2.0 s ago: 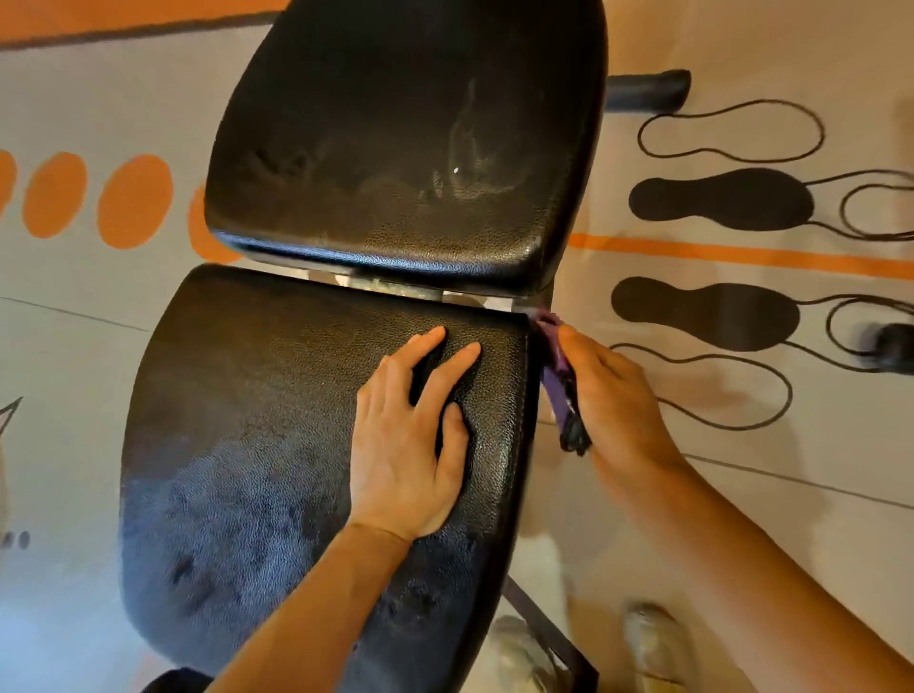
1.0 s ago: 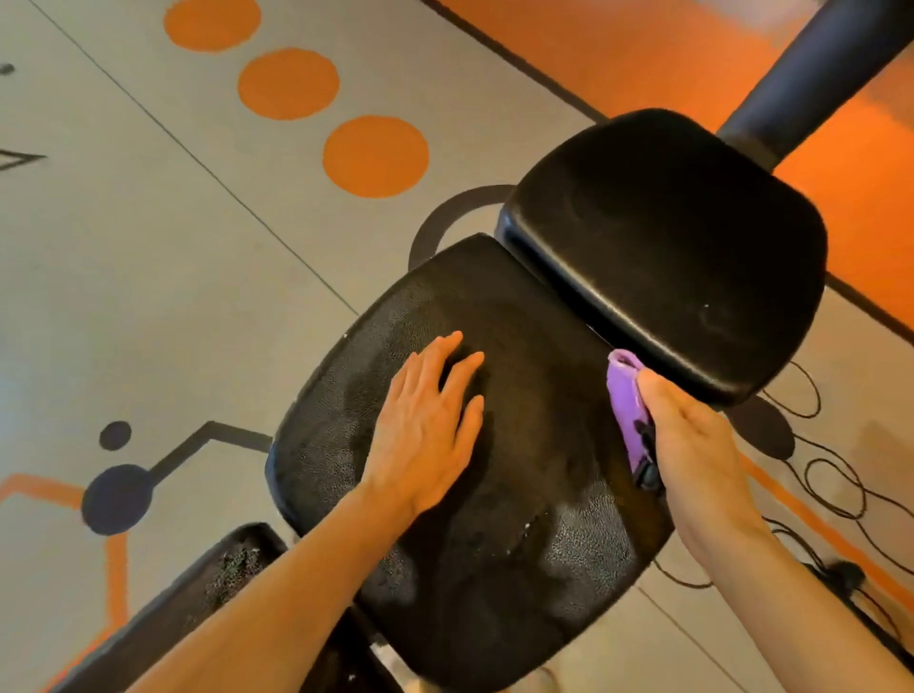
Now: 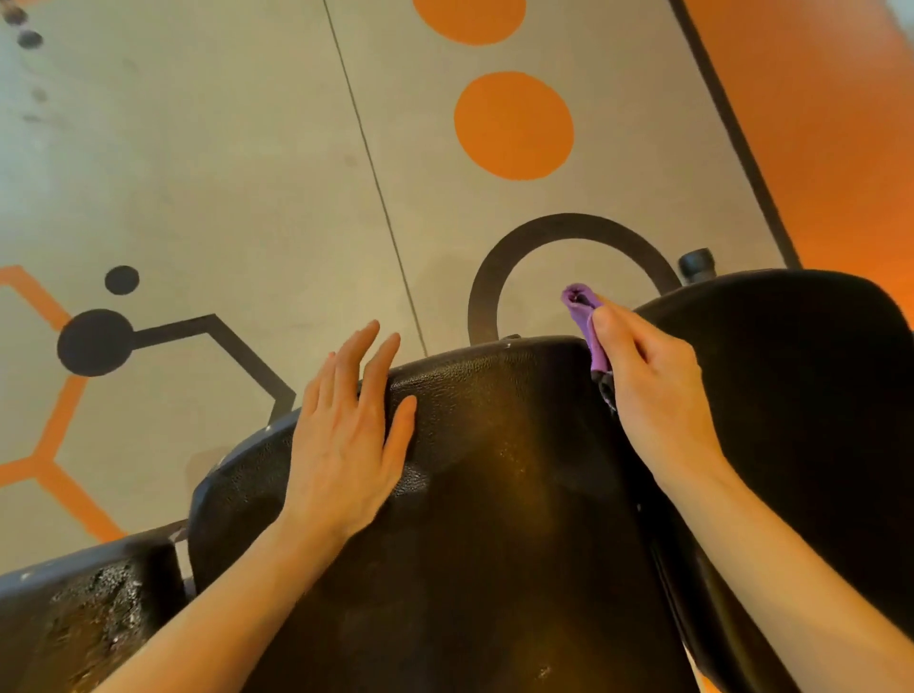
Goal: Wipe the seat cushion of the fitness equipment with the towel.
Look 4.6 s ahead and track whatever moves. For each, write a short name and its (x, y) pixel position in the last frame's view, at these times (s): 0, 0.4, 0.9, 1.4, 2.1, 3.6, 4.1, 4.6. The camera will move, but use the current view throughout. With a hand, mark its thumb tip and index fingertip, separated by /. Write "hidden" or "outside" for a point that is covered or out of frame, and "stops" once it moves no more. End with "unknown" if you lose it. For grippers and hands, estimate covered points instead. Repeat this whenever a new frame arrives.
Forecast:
purple towel with black trim: (590, 332) (568, 330) (506, 333) (513, 323) (452, 353) (353, 390) (281, 407) (192, 473)
left hand: (412, 394)/(391, 338) (413, 401)/(395, 352) (414, 406)/(401, 357) (415, 407)/(400, 358) (400, 400)/(377, 332) (247, 447)/(223, 406) (250, 446)/(219, 405) (250, 514)/(186, 484)
right hand: (602, 312)/(570, 314) (571, 313)/(555, 296) (502, 326)/(482, 317) (507, 309)/(493, 337) (435, 335)/(431, 346) (337, 425)/(328, 367) (244, 431)/(246, 413) (182, 473)/(207, 466)

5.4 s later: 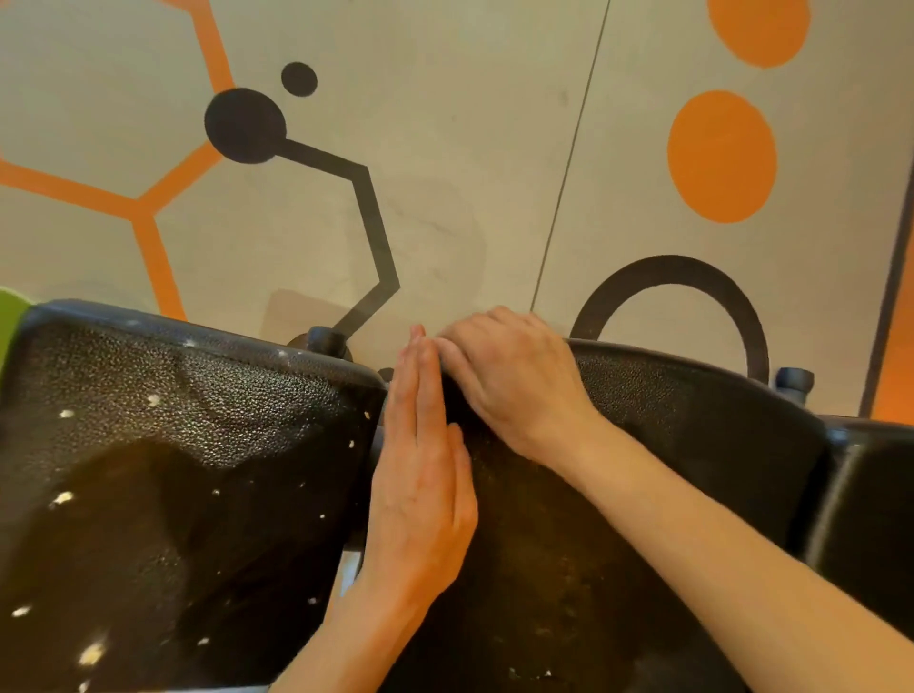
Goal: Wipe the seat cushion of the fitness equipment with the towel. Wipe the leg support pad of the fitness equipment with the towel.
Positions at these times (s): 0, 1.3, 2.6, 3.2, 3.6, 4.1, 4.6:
purple towel with black trim: hidden (441, 409) (370, 445) (345, 537) (355, 489) (366, 465) (289, 688)
left hand: (454, 416)/(427, 329) (287, 472)/(307, 377) (257, 467)/(284, 381) stops
right hand: (440, 338)/(445, 353) (419, 458)/(396, 412) (360, 461)/(390, 417) (327, 575)/(362, 516) (343, 520)/(369, 473) (362, 486)/(382, 450) outside/(332, 650)

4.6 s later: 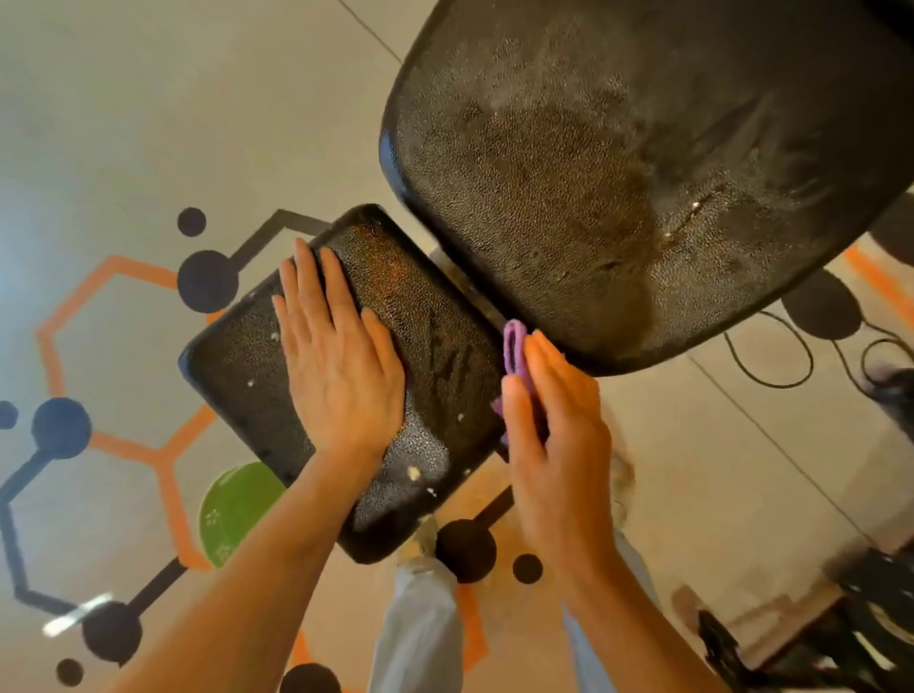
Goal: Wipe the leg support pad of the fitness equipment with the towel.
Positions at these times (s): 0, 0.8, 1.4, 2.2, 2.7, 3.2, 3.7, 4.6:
purple towel with black trim: (517, 364) (496, 381) (430, 433) (355, 436) (462, 285) (373, 355) (354, 363) (406, 258)
left hand: (361, 306)/(317, 253) (353, 390)/(372, 325) (352, 390)/(373, 325) (286, 341)/(298, 276) (287, 339)/(306, 278) (287, 342)/(303, 281) (285, 338)/(302, 280) (249, 341)/(272, 277)
right hand: (511, 380)/(522, 333) (457, 401)/(497, 352) (405, 463)/(423, 402) (340, 471)/(345, 397) (438, 301)/(475, 252) (334, 384)/(359, 315) (322, 386)/(356, 326) (373, 268)/(433, 228)

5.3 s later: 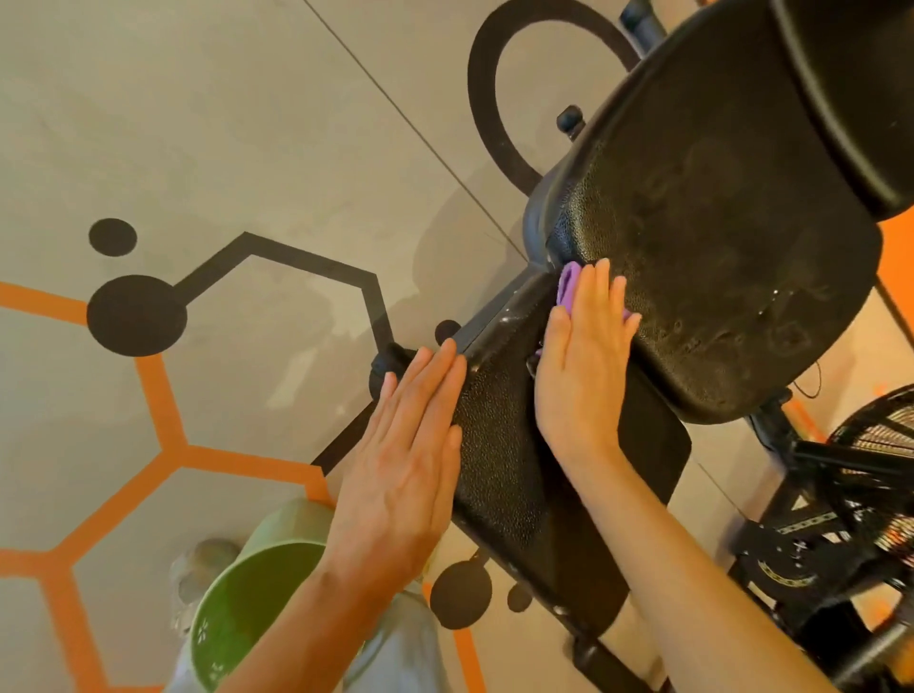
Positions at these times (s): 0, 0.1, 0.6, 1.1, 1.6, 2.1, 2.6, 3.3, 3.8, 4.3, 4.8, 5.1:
purple towel with black trim: (583, 294) (532, 366) (479, 400) (511, 299) (454, 355) (456, 382) (439, 363) (438, 375) (462, 488) (516, 548) (513, 568) (565, 609)
left hand: (455, 418)/(459, 355) (454, 419)/(456, 360) (435, 446)/(423, 373) (420, 463)/(389, 375) (427, 451)/(401, 370) (403, 464)/(385, 388) (393, 520)/(371, 436) (395, 504)/(384, 418) (384, 505)/(399, 411) (380, 495)/(411, 421) (432, 455)/(471, 409) (424, 454)/(467, 403)
right hand: (570, 311)/(595, 269) (498, 396)/(517, 327) (465, 432)/(455, 363) (522, 277)/(501, 293) (460, 355)/(428, 362) (470, 391)/(441, 353) (437, 354)/(422, 377) (432, 367)/(421, 333) (437, 525)/(467, 451) (499, 544)/(487, 520) (472, 580)/(472, 514) (535, 616)/(531, 559)

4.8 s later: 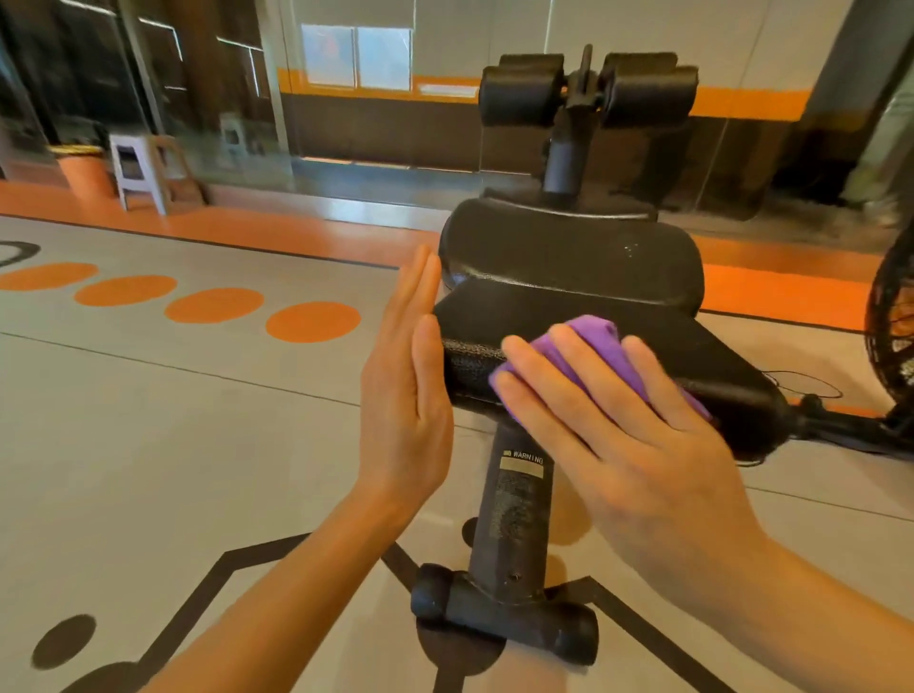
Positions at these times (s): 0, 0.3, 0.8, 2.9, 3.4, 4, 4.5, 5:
purple towel with black trim: (588, 364) (705, 397) (635, 368) hidden (626, 395) (713, 326) (795, 455) (836, 443)
right hand: (575, 428)/(512, 365) (707, 457)/(625, 397) (600, 419)/(555, 351) unknown

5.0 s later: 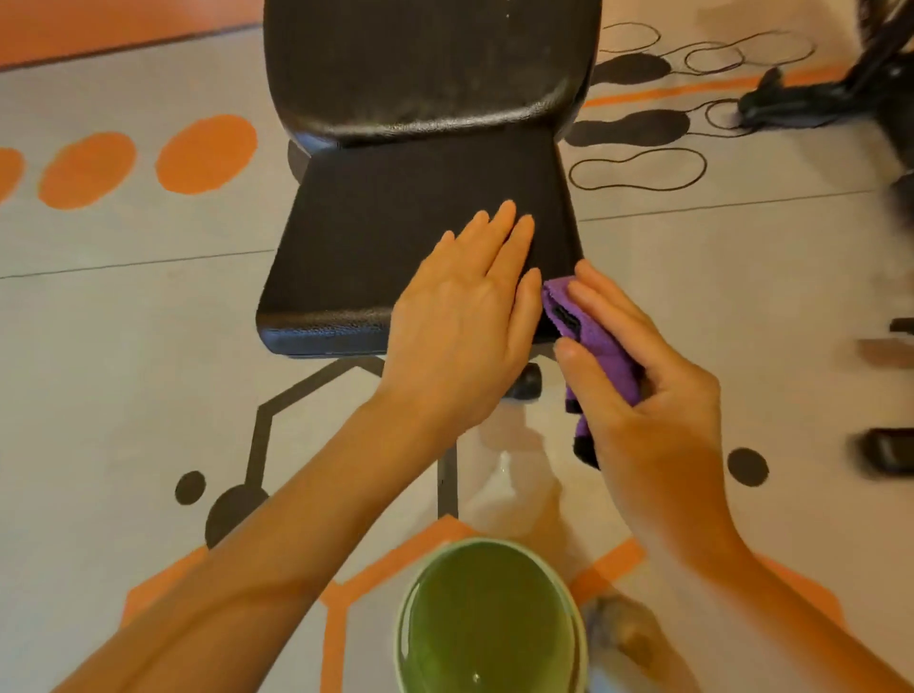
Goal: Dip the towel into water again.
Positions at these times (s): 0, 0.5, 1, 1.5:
purple towel with black trim: (588, 357) (652, 484) (634, 649) (589, 682)
left hand: (537, 264)/(525, 214) (551, 406)/(547, 328) (679, 658)/(653, 588) (531, 586)/(540, 616)
right hand: (566, 347)/(581, 276) (655, 433)/(622, 394) (664, 597)/(606, 561) outside/(638, 677)

